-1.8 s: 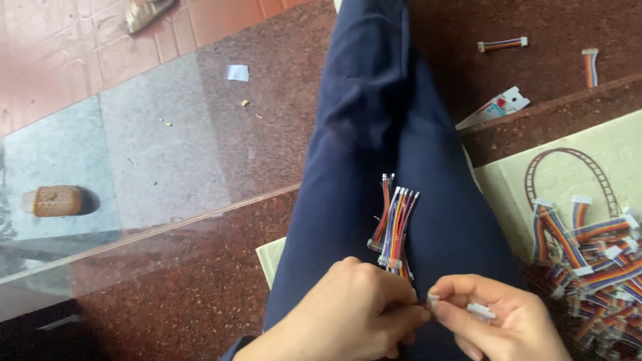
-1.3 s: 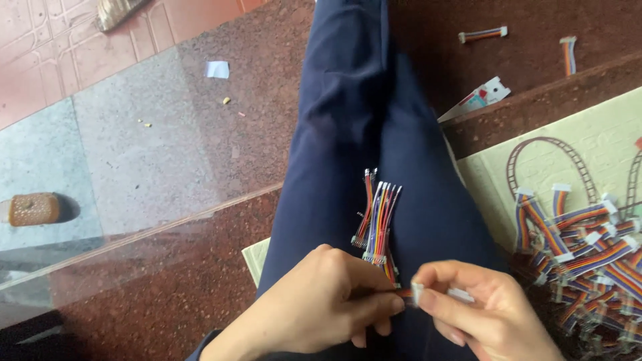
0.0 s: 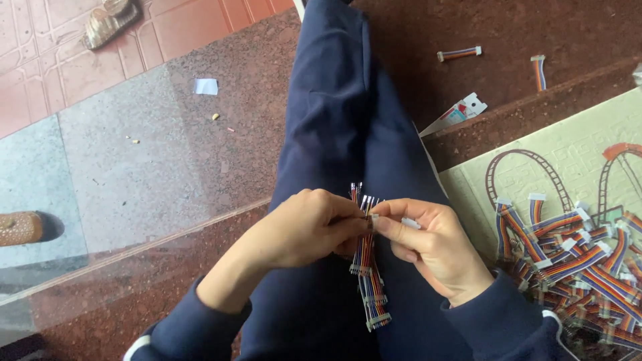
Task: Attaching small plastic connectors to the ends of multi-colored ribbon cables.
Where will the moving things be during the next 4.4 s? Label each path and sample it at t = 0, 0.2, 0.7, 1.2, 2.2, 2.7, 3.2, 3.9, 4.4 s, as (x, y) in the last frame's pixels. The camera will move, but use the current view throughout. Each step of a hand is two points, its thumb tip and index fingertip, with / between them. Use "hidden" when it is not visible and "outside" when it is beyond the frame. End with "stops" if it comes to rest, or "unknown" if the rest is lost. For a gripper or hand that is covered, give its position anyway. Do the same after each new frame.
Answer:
multi-colored ribbon cable: (364, 220) (365, 216) (460, 227) (501, 244) stops
multi-colored ribbon cable: hidden hidden hidden (374, 249) (386, 280) (389, 273) (376, 275) (380, 301) (392, 300)
small white plastic connector: (373, 221) (372, 215) (506, 227) (526, 243) stops
small white plastic connector: hidden hidden hidden hidden hidden hidden (396, 247) (397, 289) (388, 283)
left hand: (362, 229)/(358, 240) (358, 221)/(353, 222) (367, 257)/(364, 209) (391, 318)/(393, 305) (391, 284)/(409, 289) (396, 284)/(403, 300) (370, 283)/(379, 292) (378, 308)/(381, 321) (390, 309)/(391, 319)
right hand: (382, 225)/(371, 217) (381, 221)/(369, 214) (526, 226)/(508, 213) (394, 297)/(379, 320) (419, 270)/(402, 282) (398, 255)/(383, 271) (403, 265)/(372, 236) (386, 296)/(362, 292) (397, 287)/(373, 279)

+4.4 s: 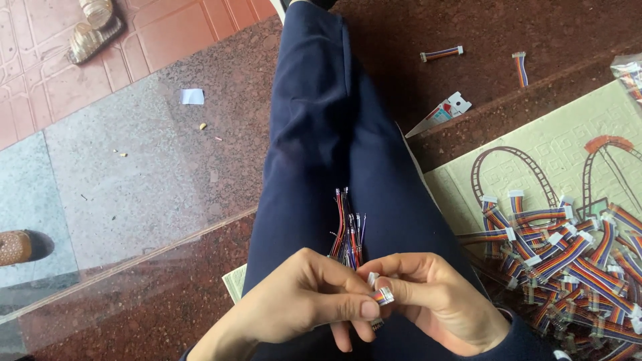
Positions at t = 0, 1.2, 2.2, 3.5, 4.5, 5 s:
multi-colored ribbon cable: (377, 298) (356, 270) (317, 277) (315, 278) (322, 275) (325, 275)
small white plastic connector: (374, 281) (371, 265) (367, 259) (364, 257) (369, 260) (370, 261)
left hand: (373, 307)/(375, 316) (359, 281)/(353, 297) (347, 269)/(345, 281) (345, 273)/(343, 283) (354, 272)/(347, 280) (355, 268)/(350, 278)
right hand: (383, 284)/(360, 278) (383, 267)/(363, 256) (380, 257)/(363, 247) (378, 260)/(361, 246) (377, 265)/(363, 253) (377, 268)/(363, 256)

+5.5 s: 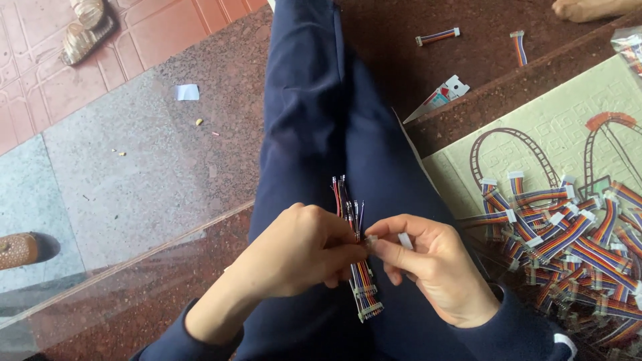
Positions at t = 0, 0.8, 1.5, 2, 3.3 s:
multi-colored ribbon cable: (361, 244) (357, 188) (345, 205) (346, 209) (361, 201)
small white plastic connector: (371, 242) (368, 185) (367, 198) stops
left hand: (357, 258)/(354, 268) (353, 197)/(357, 198) (347, 191)/(349, 211) (344, 200)/(346, 223) (352, 206)/(347, 218)
right hand: (379, 248)/(367, 239) (378, 188)/(369, 180) (377, 203)/(365, 194) (371, 208)/(360, 201) (374, 209)/(362, 199)

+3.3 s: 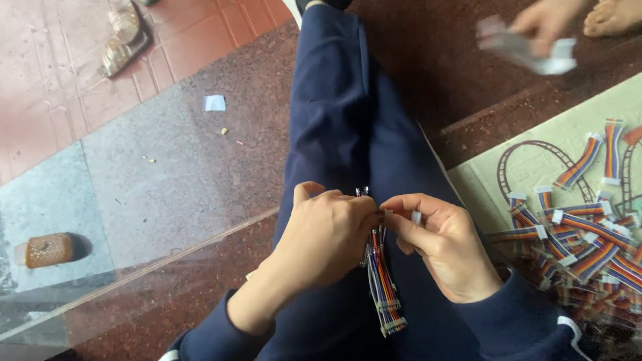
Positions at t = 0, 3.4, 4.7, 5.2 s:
multi-colored ribbon cable: (379, 216) (594, 279) stops
multi-colored ribbon cable: hidden (427, 304) (402, 266) (388, 277)
small white plastic connector: (384, 215) (626, 275) stops
left hand: (371, 220)/(365, 232) (389, 307)/(370, 289) (422, 303)/(437, 290) (395, 271)/(414, 264)
right hand: (393, 224)/(380, 213) (449, 346)/(456, 356) (424, 322)/(414, 329) (410, 342)/(392, 334)

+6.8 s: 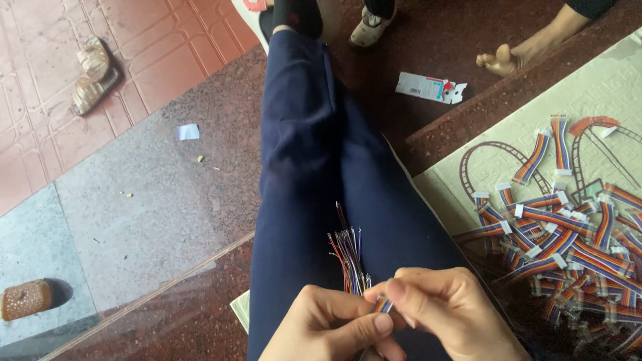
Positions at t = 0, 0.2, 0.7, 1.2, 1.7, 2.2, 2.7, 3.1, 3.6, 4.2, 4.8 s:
multi-colored ribbon cable: (384, 306) (382, 296) (376, 264) (376, 283) (375, 291) (374, 290) (369, 293) stops
small white plastic connector: hidden hidden (400, 250) (392, 277) (391, 279) (390, 284) (384, 289) (384, 287) (388, 288) (384, 293) (384, 293)
left hand: (387, 318)/(392, 346) (384, 306)/(384, 327) (372, 272)/(380, 284) (371, 289)/(377, 303) (369, 297)/(369, 317) (369, 296)/(369, 316) (364, 302)/(362, 319) (365, 300)/(364, 317) (369, 303)/(367, 321) (367, 306)/(365, 320) (363, 306)/(363, 322)
right hand: (393, 293)/(367, 308) (390, 282)/(373, 298) (404, 260)/(389, 218) (398, 281)/(384, 279) (405, 285)/(383, 274) (405, 291)/(384, 279) (397, 292)/(379, 283) (397, 293)/(381, 282) (401, 294)/(383, 281) (397, 297)/(383, 284) (397, 297)/(383, 287)

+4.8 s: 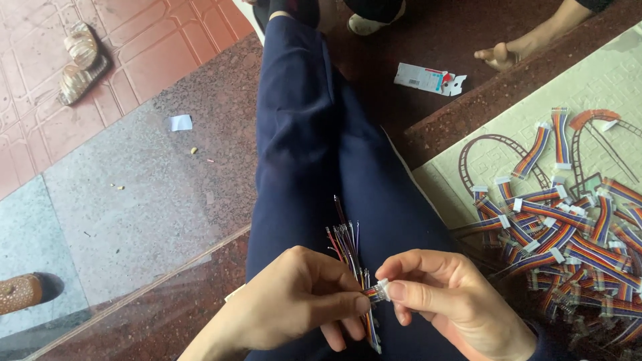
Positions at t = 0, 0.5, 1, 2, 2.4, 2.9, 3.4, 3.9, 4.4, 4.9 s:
small white plastic connector: (383, 290) (385, 294) (383, 294) (380, 291) (378, 294) (380, 295) (378, 296) (378, 296) (376, 278) (370, 284)
left hand: (363, 303)/(362, 318) (365, 306)/(362, 321) (362, 307)/(360, 323) (358, 310)/(357, 323) (358, 307)/(356, 321) (358, 315)/(356, 329) (356, 308)/(355, 322) (359, 307)/(353, 323) (364, 312)/(364, 311) (349, 298)/(352, 298)
right hand: (396, 293)/(382, 284) (398, 297)/(385, 285) (395, 297)/(383, 288) (390, 296)/(375, 286) (389, 300)/(375, 290) (390, 298)/(375, 293) (389, 302)/(375, 292) (388, 299)/(377, 291) (382, 283)/(372, 281) (376, 291)/(368, 288)

